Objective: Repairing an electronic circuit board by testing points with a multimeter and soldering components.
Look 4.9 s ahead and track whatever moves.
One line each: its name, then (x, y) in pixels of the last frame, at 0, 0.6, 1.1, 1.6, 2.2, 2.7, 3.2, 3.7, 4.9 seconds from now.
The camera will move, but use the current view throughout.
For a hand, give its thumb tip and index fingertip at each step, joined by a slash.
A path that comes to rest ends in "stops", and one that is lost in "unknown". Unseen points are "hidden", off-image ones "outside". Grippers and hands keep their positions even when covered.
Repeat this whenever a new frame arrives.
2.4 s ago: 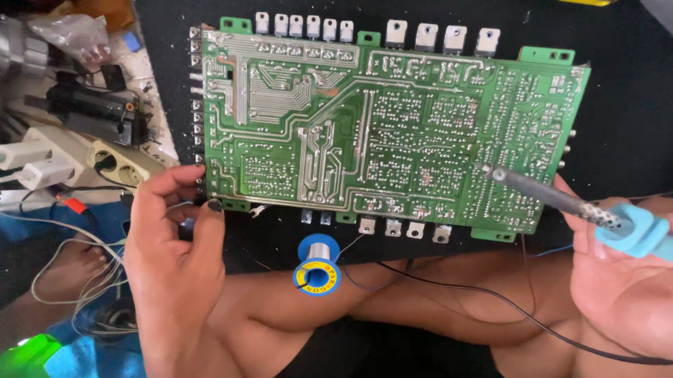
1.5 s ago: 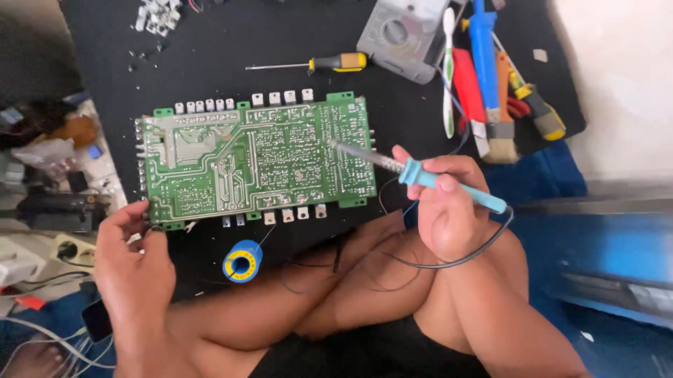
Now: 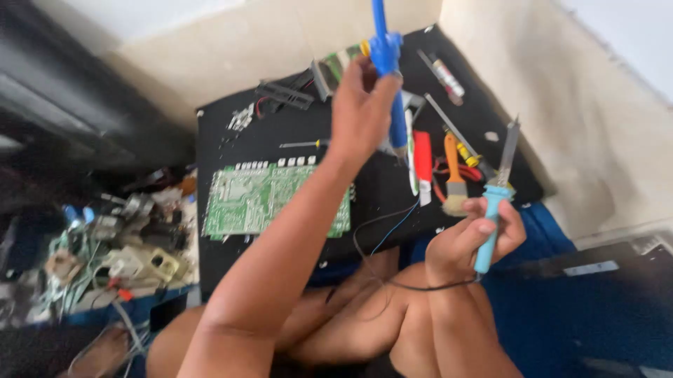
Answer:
light blue soldering iron: (497, 193) (439, 215) (473, 274) (349, 258) (336, 266) (365, 177) (371, 193) (364, 222) (352, 245)
blue desoldering pump: (386, 58) (101, 330) (9, 353) (271, 342) (330, 320) (186, 256) (203, 210) (191, 200) (195, 187)
left hand: (396, 79)/(385, 62) (122, 334)/(114, 304) (14, 363)/(41, 318) outside/(281, 323) (358, 358)/(345, 293) (204, 238)/(202, 236) (213, 193)/(216, 194) (172, 191)/(200, 186) (202, 189)/(207, 178)
right hand: (490, 225)/(500, 206) (452, 243)/(449, 218) (456, 240)/(440, 241) (373, 266)/(369, 260) (360, 281)/(348, 269) (387, 178)/(376, 171) (395, 192)/(381, 185) (374, 225)/(375, 217) (362, 250)/(361, 242)

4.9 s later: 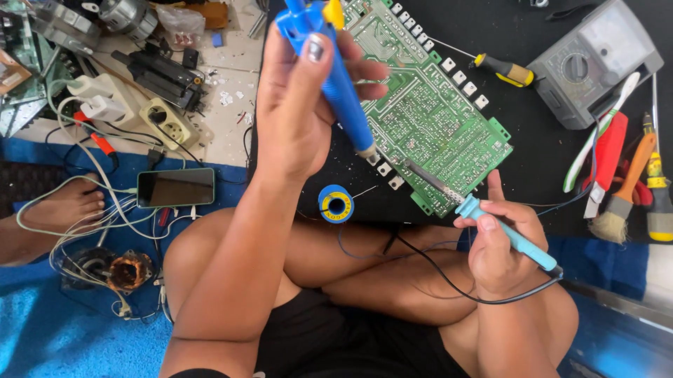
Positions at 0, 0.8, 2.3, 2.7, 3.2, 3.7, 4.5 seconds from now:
light blue soldering iron: (470, 208) (467, 209) (467, 206) (468, 205) (471, 204) (471, 204) (606, 237)
blue desoldering pump: (316, 44) (328, 51) (369, 88) (374, 90) (374, 89) (384, 94) (408, 240)
left hand: (319, 51)/(327, 24) (296, 56)/(313, 8) (382, 113)/(383, 47) (397, 119)/(390, 51) (394, 118)/(394, 55) (412, 128)/(409, 63) (428, 327)/(404, 251)
right hand: (486, 223)/(488, 211) (486, 225)/(484, 215) (484, 220)/(483, 210) (486, 218)/(485, 210) (488, 217)/(486, 206) (489, 214)/(486, 207) (671, 282)/(638, 245)

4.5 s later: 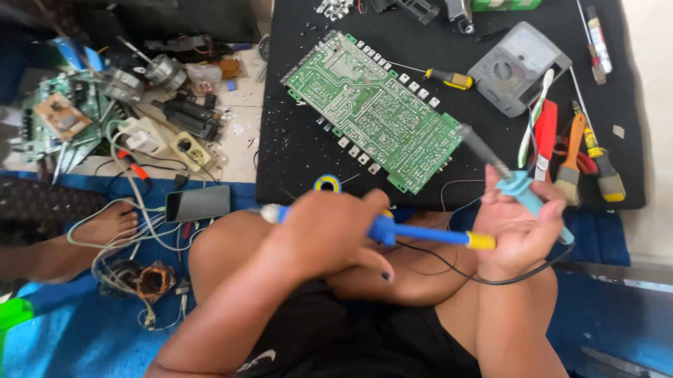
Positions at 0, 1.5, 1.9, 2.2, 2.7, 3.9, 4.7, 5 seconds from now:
light blue soldering iron: (515, 184) (638, 185) (643, 188) (580, 160) (510, 128) (456, 154) (581, 147) (598, 169)
blue desoldering pump: (384, 229) (324, 279) stops
red utility knife: (545, 136) (545, 136) (528, 149) (291, 189) (287, 165) (256, 208) (272, 210) (393, 142)
blue and yellow solder spool: (327, 185) (327, 185) (327, 185) (327, 185) (327, 185) (327, 185) (376, 157) (414, 155)
left hand: (393, 273)/(367, 215) (510, 160)/(496, 154) (441, 187)/(446, 179) (230, 130)/(227, 117) (261, 102)/(259, 90) (278, 142)/(266, 112) (380, 172)/(365, 132) (481, 146)/(466, 129)
right hand: (564, 207)/(537, 186) (631, 211)/(642, 194) (634, 224)/(637, 199) (596, 198)/(588, 169) (535, 158)/(521, 137) (483, 182)/(464, 156) (596, 191)/(582, 160) (608, 210)/(603, 182)

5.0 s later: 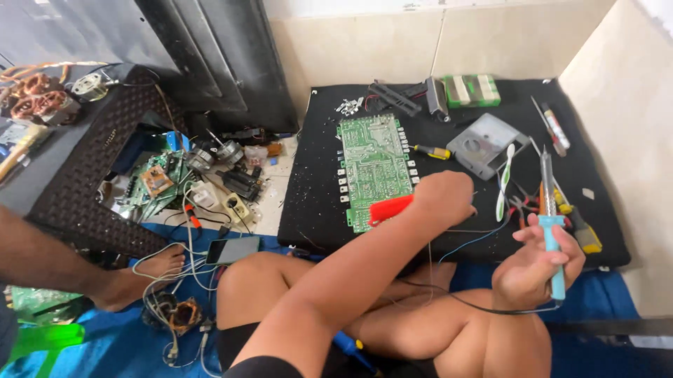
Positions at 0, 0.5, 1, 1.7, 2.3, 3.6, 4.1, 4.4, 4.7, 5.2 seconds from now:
light blue soldering iron: (550, 222) (524, 223) (461, 233) (446, 233) (438, 191) (432, 255) (430, 258) (416, 248) stops
red utility knife: (394, 208) (330, 354) outside (334, 261) (323, 197) (302, 187) stops
blue and yellow solder spool: (405, 216) (460, 222) stops
left hand: (467, 212)/(454, 199) (374, 326)/(384, 269) (338, 371)/(352, 351) (345, 256)/(343, 231) (324, 207)/(330, 171) (325, 213)/(332, 200) stops
right hand: (564, 255)/(560, 234) (543, 259)/(535, 237) (488, 256)/(474, 237) (481, 248)/(459, 233) (455, 196)/(451, 188) (446, 267)/(435, 252) (442, 262)/(434, 258) (430, 252)/(426, 243) stops

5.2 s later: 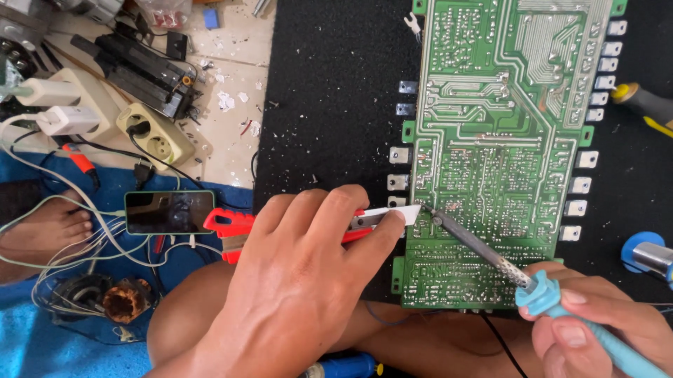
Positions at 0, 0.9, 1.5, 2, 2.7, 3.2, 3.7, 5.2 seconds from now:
light blue soldering iron: (538, 294) (534, 289) (536, 287) (536, 284) (532, 278) (530, 276) (529, 273) (536, 275)
red utility knife: (311, 225) (309, 226) (315, 222) (315, 215) (323, 218) (326, 221) (335, 228) (312, 223)
left hand: (374, 259)/(396, 212) (376, 261)/(395, 209) (415, 294)/(397, 210) (373, 248)/(396, 207) (363, 243)/(395, 206) (360, 242)/(392, 202) (359, 242)/(391, 203) (367, 239)/(392, 206)
right hand: (574, 326)/(573, 308) (566, 319)/(570, 300) (569, 318)/(571, 300) (568, 312)/(574, 297) (556, 309)/(566, 291) (554, 308)/(564, 288) (553, 303)/(562, 285) (567, 303)/(572, 286)

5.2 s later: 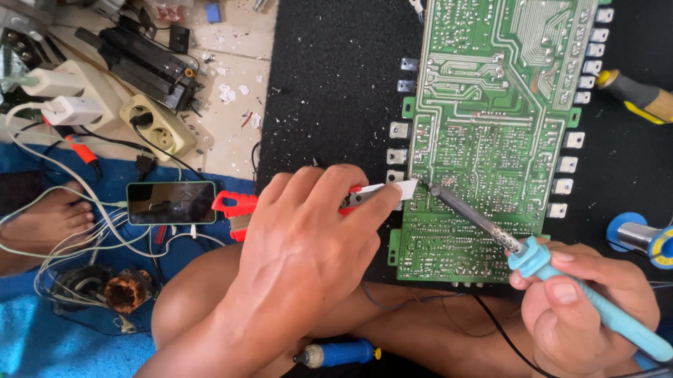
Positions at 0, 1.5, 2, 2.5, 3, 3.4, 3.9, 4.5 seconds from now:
light blue soldering iron: (530, 258) (526, 256) (527, 256) (525, 255) (523, 251) (523, 250) (520, 247) (526, 246)
red utility knife: (316, 204) (315, 203) (317, 202) (321, 205) (330, 206) (326, 201) (331, 204) (334, 205)
left hand: (369, 219)/(394, 186) (371, 222)/(393, 186) (373, 218)/(395, 182) (370, 218)/(395, 183) (375, 214)/(402, 180) (376, 214)/(398, 180) (374, 203)/(394, 177) (377, 201)/(396, 177)
right hand: (559, 284)/(564, 268) (556, 280)/(561, 265) (558, 281)/(560, 265) (553, 281)/(559, 265) (549, 277)/(558, 259) (555, 275)/(557, 259) (547, 272)/(555, 256) (561, 270)/(563, 257)

